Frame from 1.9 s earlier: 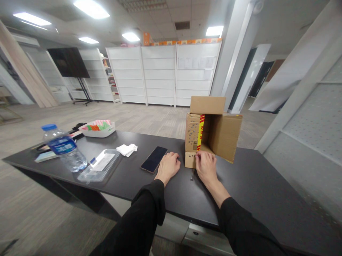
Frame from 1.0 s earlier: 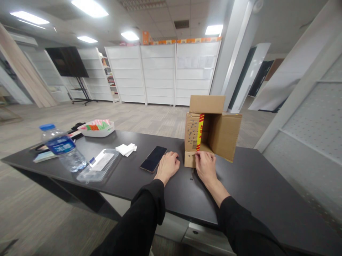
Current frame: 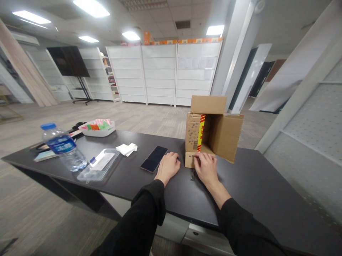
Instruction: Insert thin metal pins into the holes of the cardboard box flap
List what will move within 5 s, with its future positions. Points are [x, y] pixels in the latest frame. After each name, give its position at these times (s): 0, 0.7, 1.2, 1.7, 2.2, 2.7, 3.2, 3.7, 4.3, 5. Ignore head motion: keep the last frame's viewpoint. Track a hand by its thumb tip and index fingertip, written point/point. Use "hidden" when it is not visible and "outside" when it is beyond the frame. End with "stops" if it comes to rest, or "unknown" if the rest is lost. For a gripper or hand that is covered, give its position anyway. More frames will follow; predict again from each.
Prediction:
right hand: [196, 158]/[194, 157] [198, 158]/[195, 157] [198, 157]/[197, 155] [199, 164]/[197, 163] [198, 179]/[196, 181] [196, 180]/[195, 184] [196, 181]/[193, 183] [196, 181]/[193, 182] stops

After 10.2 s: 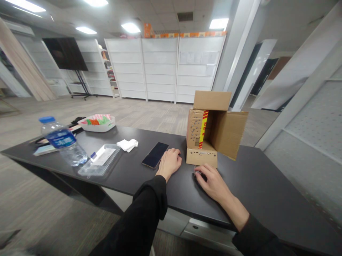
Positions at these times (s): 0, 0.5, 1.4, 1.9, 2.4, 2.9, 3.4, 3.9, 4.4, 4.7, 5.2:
thin metal pin: [196, 170] [199, 162] [199, 154] stops
right hand: [198, 174]/[194, 172] [202, 165]/[199, 163] [202, 155]/[200, 152] stops

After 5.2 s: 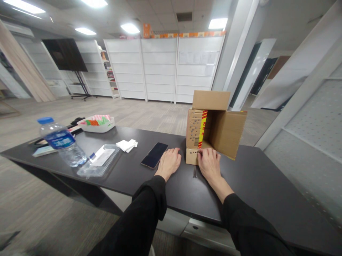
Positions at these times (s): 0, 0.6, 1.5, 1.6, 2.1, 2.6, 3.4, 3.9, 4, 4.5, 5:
left hand: [178, 155]/[179, 151] [178, 156]/[180, 149] [178, 156]/[180, 152] [178, 156]/[180, 153] [178, 155]/[179, 157] [178, 156]/[178, 157] [177, 155]/[179, 157] [176, 155]/[177, 157] [176, 155]/[177, 157] stops
right hand: [200, 153]/[200, 152] [200, 153]/[201, 153] [201, 153]/[200, 152] [201, 153]/[200, 152] [200, 156]/[199, 155] [188, 167]/[190, 166] [194, 161]/[194, 164] [195, 159]/[196, 164] [196, 159]/[196, 164] stops

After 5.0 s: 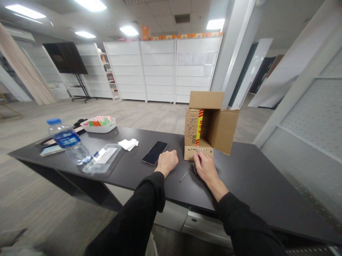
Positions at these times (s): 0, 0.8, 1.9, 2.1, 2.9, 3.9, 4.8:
right hand: [195, 155]/[195, 160] [194, 162]/[193, 161] [194, 166]/[192, 163] [194, 166]/[192, 163] [194, 166]/[191, 165] [194, 165]/[191, 164] [206, 157]/[201, 155]

